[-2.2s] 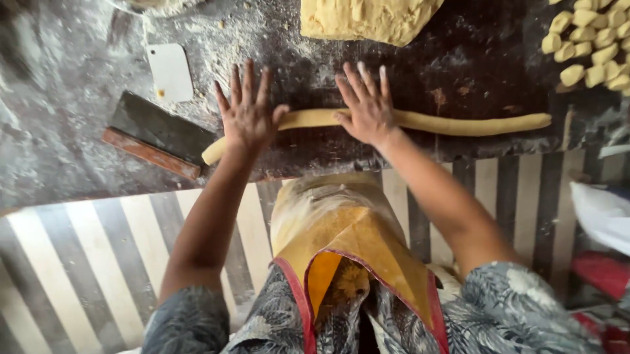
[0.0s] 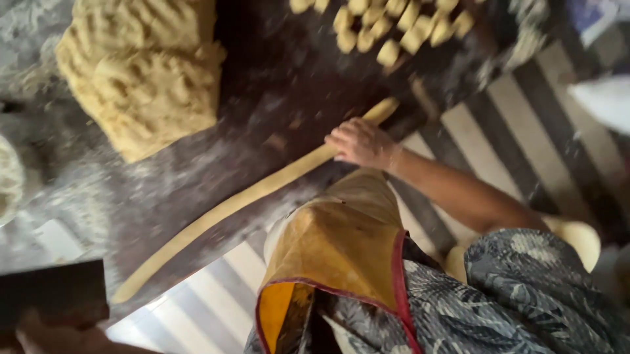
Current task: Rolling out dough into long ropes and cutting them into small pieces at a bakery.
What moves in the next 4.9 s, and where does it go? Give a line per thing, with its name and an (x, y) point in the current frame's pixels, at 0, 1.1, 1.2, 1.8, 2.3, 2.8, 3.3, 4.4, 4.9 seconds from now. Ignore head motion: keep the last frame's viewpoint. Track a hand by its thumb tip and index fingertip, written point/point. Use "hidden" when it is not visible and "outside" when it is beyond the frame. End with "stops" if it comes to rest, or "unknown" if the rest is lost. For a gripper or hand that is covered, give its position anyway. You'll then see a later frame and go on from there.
long dough rope: (251, 194) (167, 246) stops
metal dough cutter with wooden handle: (51, 295) (318, 146) (315, 144) (295, 213) (294, 205) (300, 173) (303, 173) (312, 176) (309, 194)
small dough end scrap: hidden hidden hidden (253, 170) (144, 143) stops
handful of cut dough pieces: hidden hidden hidden hidden hidden hidden (324, 145) (336, 146) (337, 138)
left hand: (49, 301)/(0, 310) (328, 166)/(301, 145) (327, 166)/(297, 146) (303, 219)/(272, 218) (303, 215)/(284, 211) (317, 195)/(280, 163) (316, 191)/(277, 167) (329, 193)/(290, 168) (322, 200)/(287, 190)
right hand: (337, 159)/(327, 139) (327, 154)/(329, 147) (328, 156)/(327, 148) (280, 143)/(272, 138) (323, 139)/(315, 127) (314, 162)/(308, 153) (324, 150)/(317, 137) (330, 156)/(329, 146) (324, 134)/(322, 137)

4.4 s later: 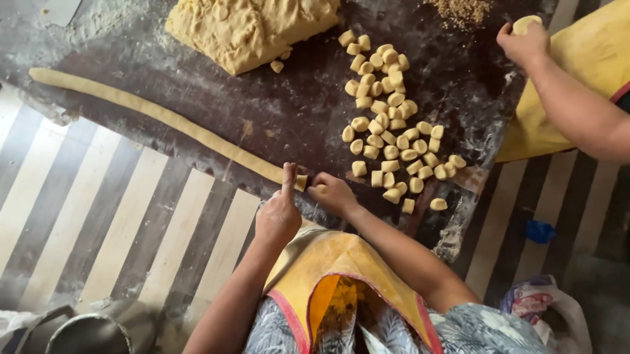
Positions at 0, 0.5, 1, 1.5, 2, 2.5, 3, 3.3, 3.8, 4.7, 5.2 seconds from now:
metal dough cutter with wooden handle: (290, 183) (275, 191) (271, 168) (287, 161) (265, 170) (274, 163) (277, 167) (272, 167) (300, 190) (227, 185) (268, 172)
handful of cut dough pieces: hidden hidden hidden hidden (302, 178) (290, 173) hidden hidden hidden hidden hidden
left hand: (287, 205)/(286, 162) (277, 204)/(267, 172) (265, 181)/(256, 145) (282, 187)/(288, 143) (263, 194)/(266, 149) (270, 187)/(268, 143) (272, 185)/(273, 145) (271, 188)/(271, 147) (286, 195)/(273, 156) (221, 190)/(189, 163) (262, 192)/(267, 150)
right hand: (308, 187)/(312, 182) (317, 173)/(313, 173) (350, 145)/(352, 139) (295, 177)/(297, 163) (294, 182)/(295, 170) (286, 177)/(293, 165) (279, 179)/(284, 163) (312, 166)/(313, 165) (331, 150)/(322, 154) (314, 204)/(319, 215) (273, 188)/(281, 164)

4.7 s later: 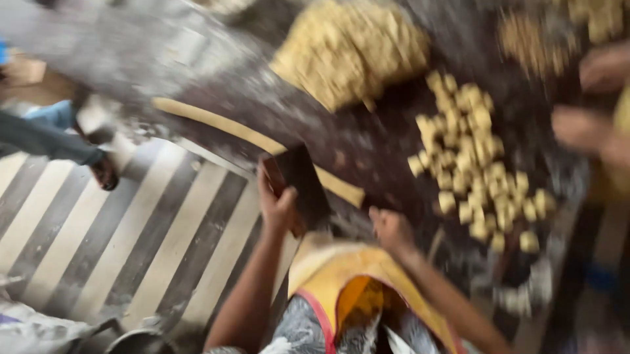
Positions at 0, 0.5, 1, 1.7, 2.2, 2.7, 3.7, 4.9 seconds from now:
metal dough cutter with wooden handle: (297, 187) (336, 177) (332, 176) (329, 177) (334, 166) (315, 163) (343, 163) (325, 167)
handful of cut dough pieces: hidden hidden (349, 186) (353, 189) (377, 167) (403, 143) hidden hidden
left hand: (291, 190)/(269, 164) (329, 195)/(339, 157) (322, 194)/(330, 155) (324, 197)/(329, 157) (327, 181)/(333, 144) (312, 182)/(319, 145) (336, 184)/(343, 147) (318, 188)/(329, 148)
right hand: (371, 215)/(375, 227) (335, 195)/(344, 174) (344, 188)/(350, 180) (347, 190)/(352, 182) (330, 179)/(338, 168) (410, 134)/(414, 121) (337, 185)/(338, 173) (337, 175)/(341, 172)

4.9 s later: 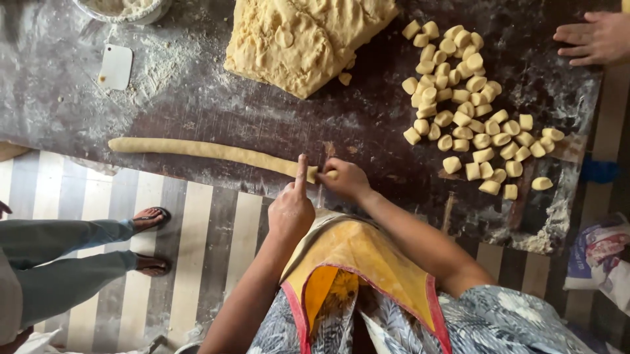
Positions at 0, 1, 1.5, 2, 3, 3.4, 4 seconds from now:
metal dough cutter with wooden handle: (301, 177) (306, 179) (300, 163) (286, 163) (277, 156) (267, 151) (259, 166)
handful of cut dough pieces: hidden hidden hidden (322, 165) (336, 171) (342, 173) hidden
left hand: (301, 200)/(299, 156) (303, 187)/(288, 149) (298, 186)/(297, 142) (284, 188)/(281, 142) (277, 172)/(268, 131) (277, 169)/(261, 130) (262, 178)/(255, 149)
right hand: (318, 174)/(322, 168) (373, 134)/(374, 126) (305, 173)/(306, 157) (315, 161)/(312, 157) (286, 161)/(289, 146) (341, 160)/(335, 160) (398, 158)/(396, 153)

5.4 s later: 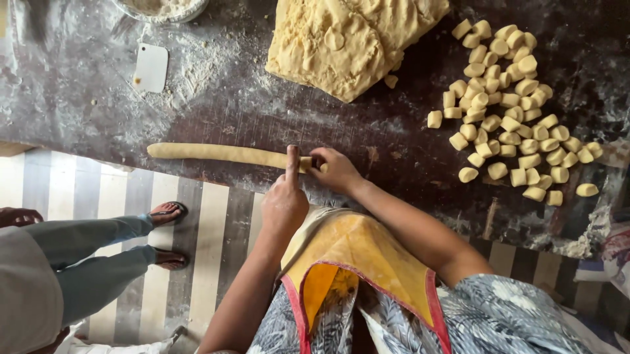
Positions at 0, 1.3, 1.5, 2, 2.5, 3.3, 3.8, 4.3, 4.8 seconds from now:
metal dough cutter with wooden handle: (292, 167) (294, 174) (303, 173) (301, 177) (271, 168) (273, 163) (266, 165) (267, 152) (251, 170)
handful of cut dough pieces: (320, 166) (372, 170) (396, 179) hidden hidden hidden hidden hidden hidden
handful of cut dough pieces: hidden hidden hidden hidden hidden (308, 160) (300, 160) (376, 174) (460, 191)
left hand: (293, 191)/(286, 146) (296, 194)/(289, 157) (302, 192)/(290, 157) (297, 197)/(286, 164) (272, 188)/(261, 147) (273, 186)/(265, 142) (270, 183)/(257, 143) (275, 162)/(257, 127) (247, 174)/(229, 138)
right hand: (308, 172)/(311, 156) (369, 152)/(363, 156) (407, 162)/(393, 166) (427, 145)/(435, 133) (294, 179)/(296, 149) (297, 162)/(299, 151) (295, 164)/(292, 159) (278, 165)/(285, 154) (479, 184)/(468, 166)

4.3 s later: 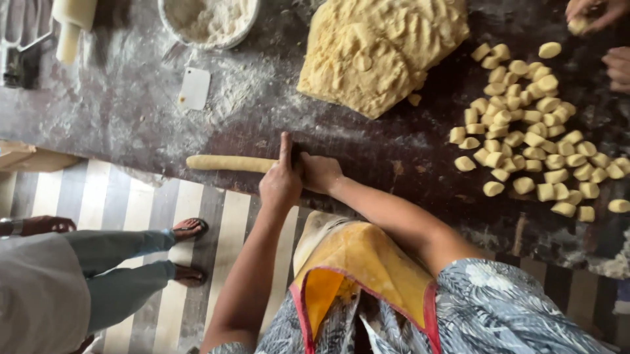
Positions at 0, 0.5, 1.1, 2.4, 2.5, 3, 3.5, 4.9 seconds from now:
metal dough cutter with wooden handle: (288, 157) (273, 174) (276, 166) (267, 158) (270, 158) (264, 159) (265, 155) (272, 162)
handful of cut dough pieces: (393, 182) (478, 201) hidden hidden hidden hidden hidden hidden
handful of cut dough pieces: hidden hidden hidden (308, 158) (304, 159) (310, 157) (285, 162) hidden
left hand: (296, 167)/(281, 133) (269, 177)/(254, 143) (273, 181)/(271, 169) (272, 181)/(259, 140) (272, 180)/(262, 139) (268, 182)/(255, 141) (273, 169)/(258, 135) (275, 176)/(264, 141)
right hand: (298, 171)/(305, 161) (498, 195)/(487, 176) (450, 188)/(442, 180) (302, 161)/(301, 153) (294, 163)/(296, 149) (302, 161)/(298, 155) (281, 165)/(288, 155) (282, 168)/(281, 156)

